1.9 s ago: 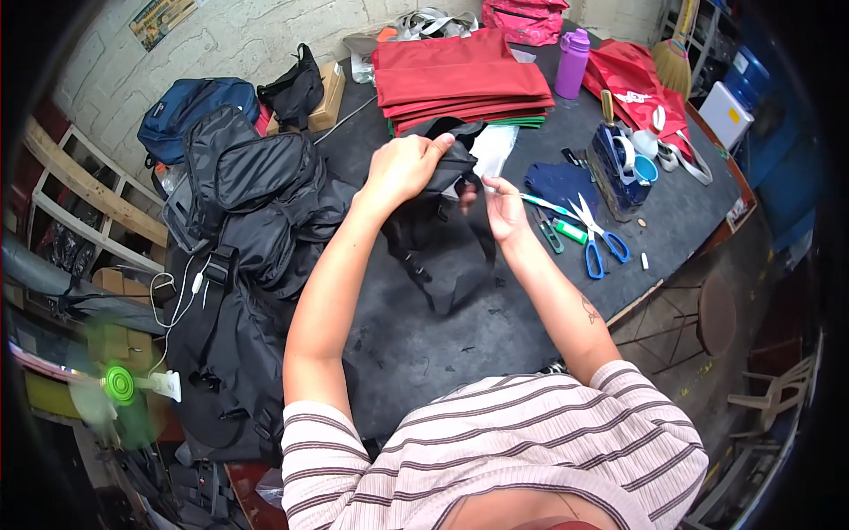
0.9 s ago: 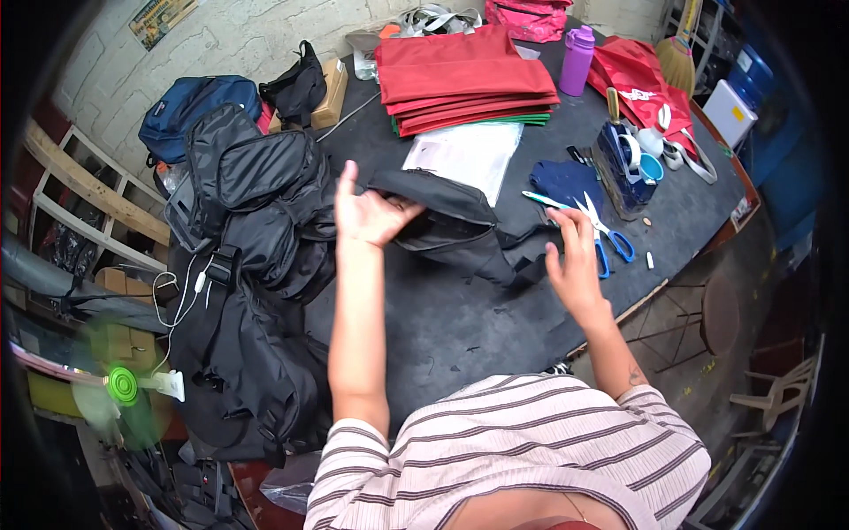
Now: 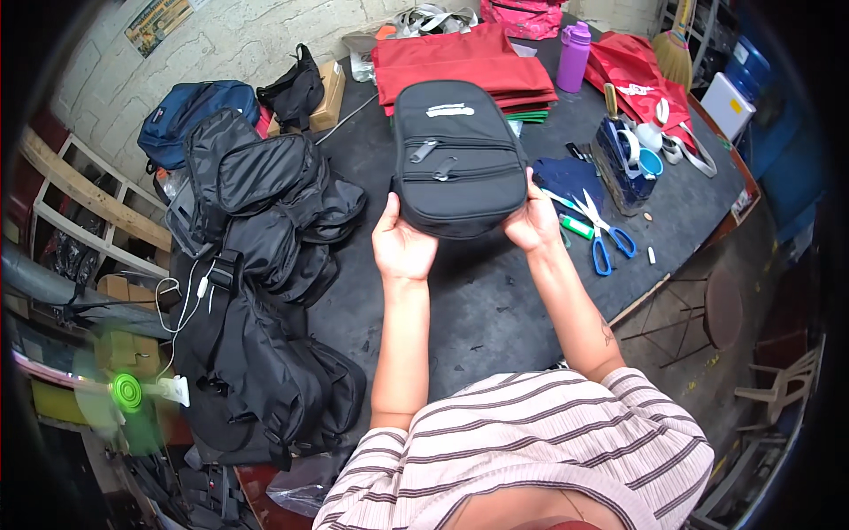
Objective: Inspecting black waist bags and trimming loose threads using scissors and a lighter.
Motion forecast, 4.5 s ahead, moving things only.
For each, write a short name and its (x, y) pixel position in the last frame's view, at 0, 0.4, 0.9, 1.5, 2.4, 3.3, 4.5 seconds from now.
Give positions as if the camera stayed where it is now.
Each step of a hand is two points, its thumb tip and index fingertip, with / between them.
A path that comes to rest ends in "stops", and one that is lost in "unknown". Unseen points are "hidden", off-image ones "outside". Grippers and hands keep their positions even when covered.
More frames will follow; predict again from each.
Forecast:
black Yamaha waist bag: (458, 159) (446, 187) (437, 213) (439, 220) (466, 174) (408, 201) (408, 170)
left hand: (377, 193)/(406, 175) (419, 200)/(419, 222) (432, 225)/(438, 249) (438, 235)/(441, 264) (404, 202)/(436, 190) unknown
right hand: (529, 171)/(503, 163) (503, 221)/(509, 212) (469, 218)/(487, 214) (501, 190)/(510, 191) (464, 202)/(474, 206) (478, 215)/(485, 218) (448, 241)/(458, 238)

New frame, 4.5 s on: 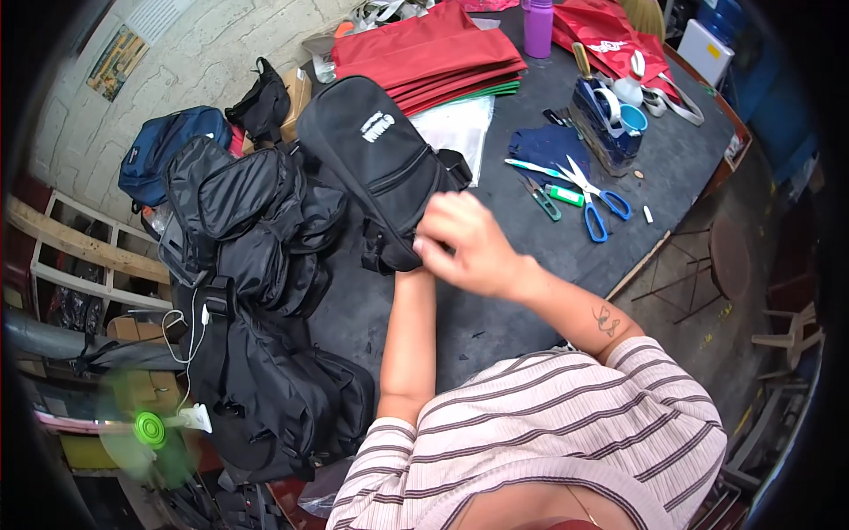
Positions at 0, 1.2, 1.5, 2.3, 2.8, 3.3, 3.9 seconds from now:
black Yamaha waist bag: (377, 166) (387, 190) (386, 198) (386, 193) (392, 192) (414, 210) (397, 177)
white and teal toothbrush: (536, 168) (492, 216) (484, 207) (506, 171) (535, 162) (557, 184) (557, 184)
left hand: (421, 181)/(394, 153) (394, 204)/(414, 170) (402, 215)/(420, 189) (362, 223)/(388, 185) (371, 223)/(397, 187) (451, 216)/(445, 196) (312, 231)/(343, 198)
right hand: (428, 233)/(438, 228) (517, 194)/(513, 205) (497, 205)/(498, 217) (514, 169)/(511, 173) (544, 154)/(539, 161) (477, 177)/(451, 186) (472, 196)/(452, 194)

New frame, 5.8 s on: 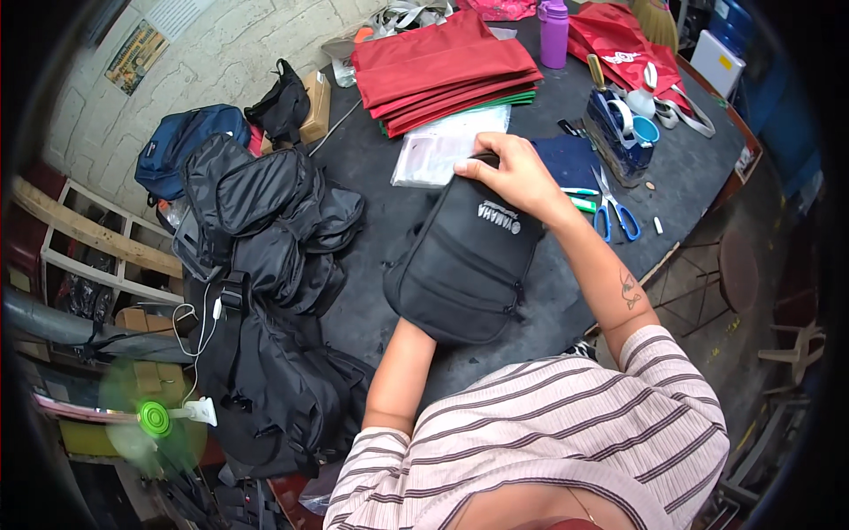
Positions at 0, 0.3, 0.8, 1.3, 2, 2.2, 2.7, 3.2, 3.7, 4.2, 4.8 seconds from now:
black Yamaha waist bag: (464, 258) (442, 241) (414, 274) (407, 270) (404, 207) (406, 205) (428, 233) (451, 264) (437, 262) (421, 260) hidden
right hand: (473, 154)/(481, 155) (497, 136)/(478, 159) (484, 187)/(483, 198) (478, 203)/(478, 201) (466, 182)/(475, 180) (460, 177)/(455, 182) (453, 284)/(430, 251) (479, 141)/(474, 153) (488, 142)/(455, 147) (495, 168)/(457, 166) (457, 242)/(464, 219)

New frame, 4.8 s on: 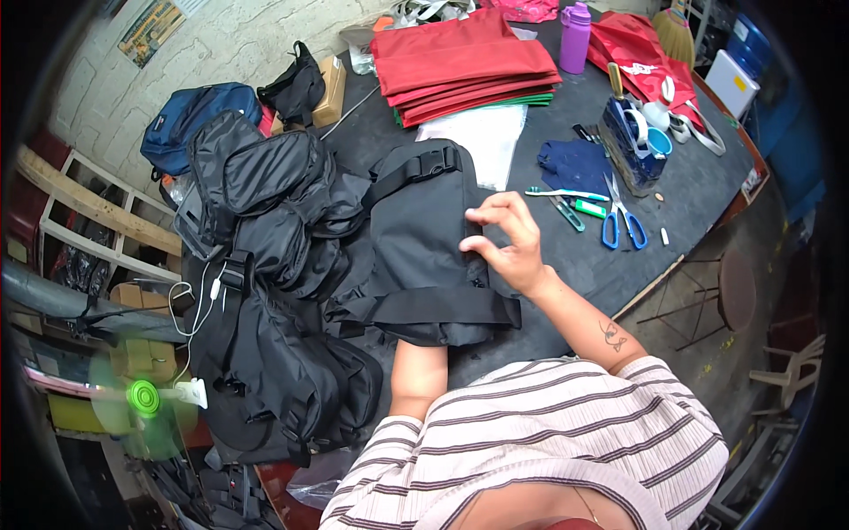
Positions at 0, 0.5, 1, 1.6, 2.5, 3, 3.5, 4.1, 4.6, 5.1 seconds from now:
black Yamaha waist bag: hidden hidden (442, 219) (471, 229) (449, 213) (444, 216) (446, 214) (445, 210) (457, 203) (455, 183)
right hand: (468, 237)/(477, 214) (534, 139)/(512, 156) (500, 223)/(495, 219) (488, 153)/(447, 159) (488, 182)/(487, 170) (469, 194)/(473, 190) (506, 158)/(507, 182) (487, 200)/(484, 193) (478, 95)/(429, 144) (454, 94)/(455, 105)

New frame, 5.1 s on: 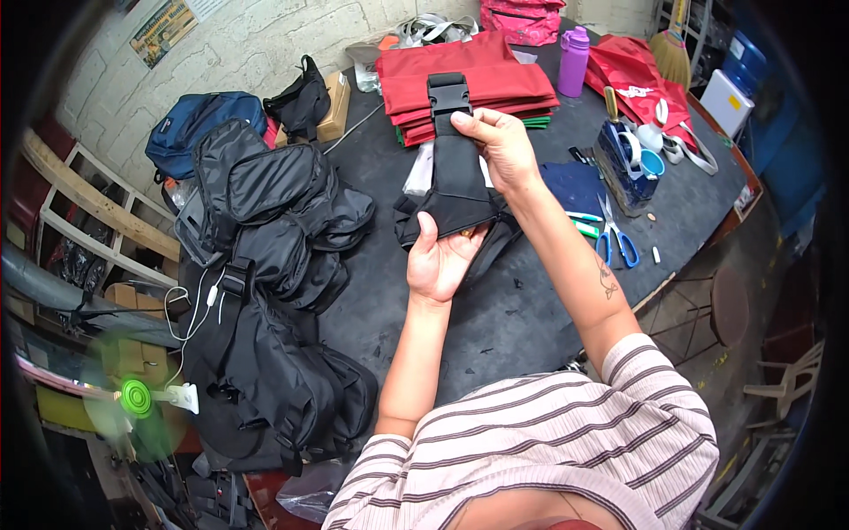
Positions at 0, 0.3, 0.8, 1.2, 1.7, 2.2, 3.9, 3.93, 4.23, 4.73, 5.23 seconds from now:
black Yamaha waist bag: (458, 199) (484, 199) (462, 222) (450, 215) (453, 212) (457, 208) (464, 217) (465, 216) (461, 218) (472, 239) (465, 245)
white and teal toothbrush: (584, 216) (584, 216) (584, 216) (569, 203) (574, 181) (483, 226) hidden hidden hidden hidden (445, 274)
left hand: (419, 211)/(458, 184) (395, 223)/(405, 220) (421, 181)/(402, 157) (414, 192)/(383, 150) (423, 186)/(394, 154) (427, 171)/(413, 155) (417, 187)/(442, 177) (420, 186)/(445, 177) (424, 188)/(441, 173) (467, 177)/(483, 182) (461, 167)/(480, 178)
right hand: (461, 113)/(461, 124) (462, 115)/(468, 122) (560, 207)/(559, 198) (577, 195)/(578, 200) (589, 189)/(583, 185) (567, 247)/(565, 241) (493, 253)/(498, 264) (493, 251)/(495, 260) (501, 249)/(511, 274) (517, 258)/(518, 266) (520, 271)/(520, 275)

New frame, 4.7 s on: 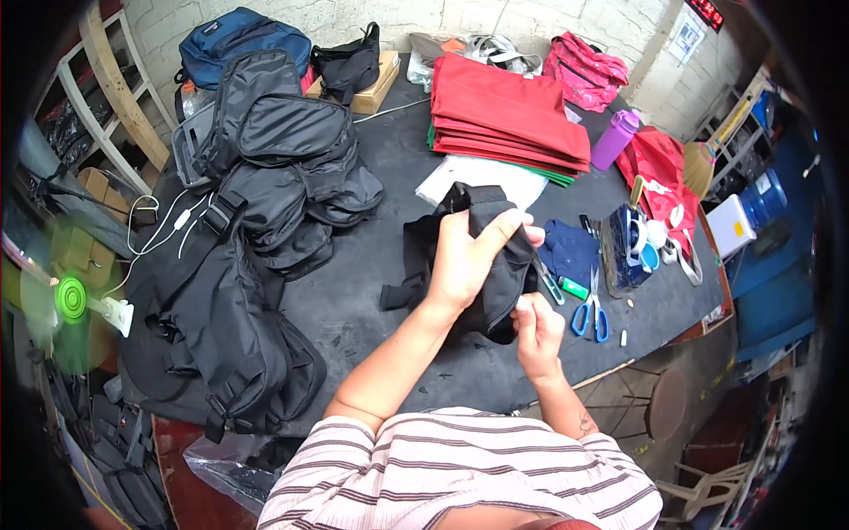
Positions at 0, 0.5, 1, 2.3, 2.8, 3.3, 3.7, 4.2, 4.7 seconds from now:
black Yamaha waist bag: (494, 272) (484, 274) (489, 272) (501, 263) (476, 274) (466, 270) (464, 211) (466, 239) (479, 230)
white and teal toothbrush: hidden (515, 310) (509, 311) (527, 305) (510, 301) (511, 300) (521, 287) (532, 274) (515, 273)
left hand: (514, 213)/(524, 223) (512, 201)/(521, 218) (504, 209)/(516, 224) (499, 215)/(518, 201) (478, 239)/(486, 221) (440, 203)/(469, 207) (593, 241)/(557, 217) (451, 146)/(464, 156) (469, 165)/(482, 170)
right hand: (516, 302)/(513, 310) (516, 315)/(513, 318) (511, 309)/(511, 334) (531, 299)/(526, 322) (519, 307)/(510, 325) (515, 318)/(519, 316) (511, 282)/(510, 288) (536, 280)/(531, 291) (517, 292)/(507, 301)

